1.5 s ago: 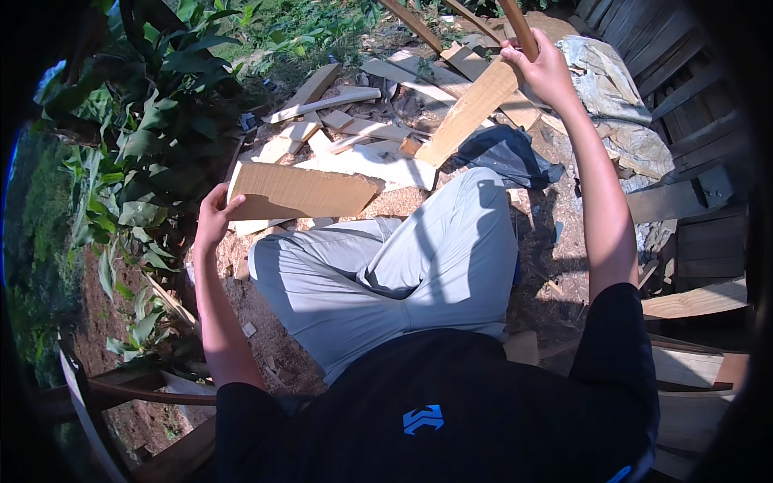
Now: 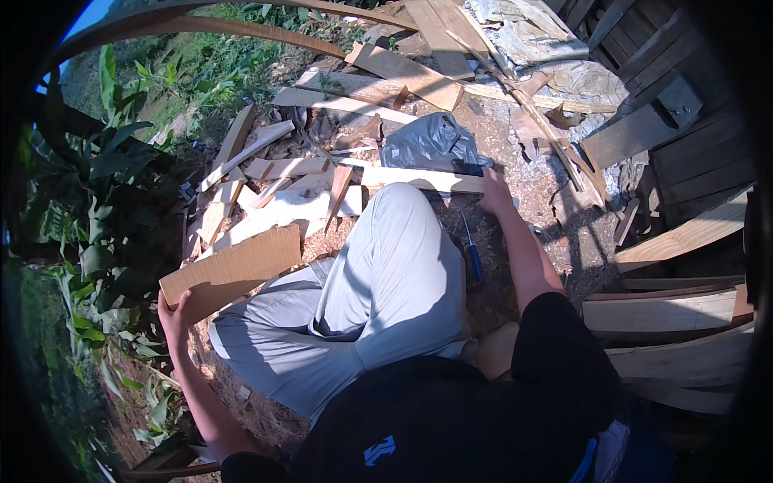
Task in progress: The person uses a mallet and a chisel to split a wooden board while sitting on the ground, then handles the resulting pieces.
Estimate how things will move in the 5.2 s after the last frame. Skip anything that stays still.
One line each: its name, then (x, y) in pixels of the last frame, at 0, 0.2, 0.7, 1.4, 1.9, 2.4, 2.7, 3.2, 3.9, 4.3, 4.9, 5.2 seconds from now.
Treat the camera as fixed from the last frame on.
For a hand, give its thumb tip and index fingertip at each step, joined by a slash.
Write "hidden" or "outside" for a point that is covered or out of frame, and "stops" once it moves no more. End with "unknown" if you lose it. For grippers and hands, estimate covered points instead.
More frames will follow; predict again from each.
wide wooden board: (233, 268) (234, 277) (234, 277) (234, 275) (231, 277) (239, 276) (237, 286) (242, 282) (232, 272) (249, 301) (247, 314) (249, 311)
narrow split wood strip: (423, 180) (418, 184) (418, 182) (422, 143) (315, 127) (332, 130) stops
left hand: (186, 292)/(176, 284) (190, 300)/(179, 293) (192, 298)/(181, 295) (192, 293)/(182, 292) (194, 290)/(184, 289) (206, 295)/(193, 287) (206, 306)/(192, 298) (204, 302)/(192, 296) (186, 302)/(177, 298) (196, 341)/(200, 341) (199, 355)/(208, 353) (197, 352)/(207, 349)
right hand: (484, 199)/(485, 168) (478, 200)/(475, 170) (477, 203)/(478, 179) (467, 177)/(471, 168) (307, 160)/(317, 164) (278, 250)/(262, 240) (271, 252)/(258, 247) (284, 254)/(272, 229) (286, 230)/(280, 206) (273, 241)/(280, 222) (262, 299)/(242, 284) (287, 261)/(279, 240)

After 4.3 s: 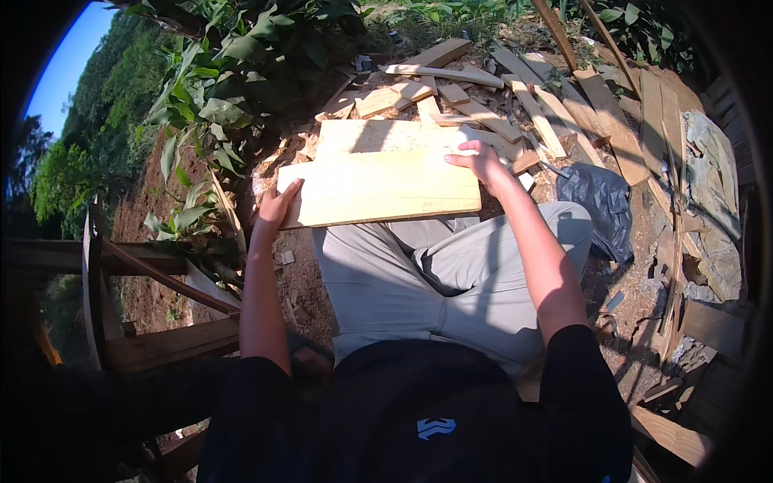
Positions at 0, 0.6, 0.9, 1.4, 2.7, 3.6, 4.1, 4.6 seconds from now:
left hand: (297, 180)/(297, 184) (287, 195)/(293, 200) (287, 191)/(294, 195) (305, 197)/(296, 199) (285, 197)/(297, 200) (299, 205)/(295, 203) (297, 204)/(295, 207) (295, 200)/(299, 203)
right hand: (446, 158)/(459, 149) (402, 196)/(396, 169) (442, 184)/(448, 162) (458, 172)/(452, 169) (466, 165)/(462, 173) (482, 159)/(478, 166) (461, 163)/(455, 162) (466, 156)/(462, 160)

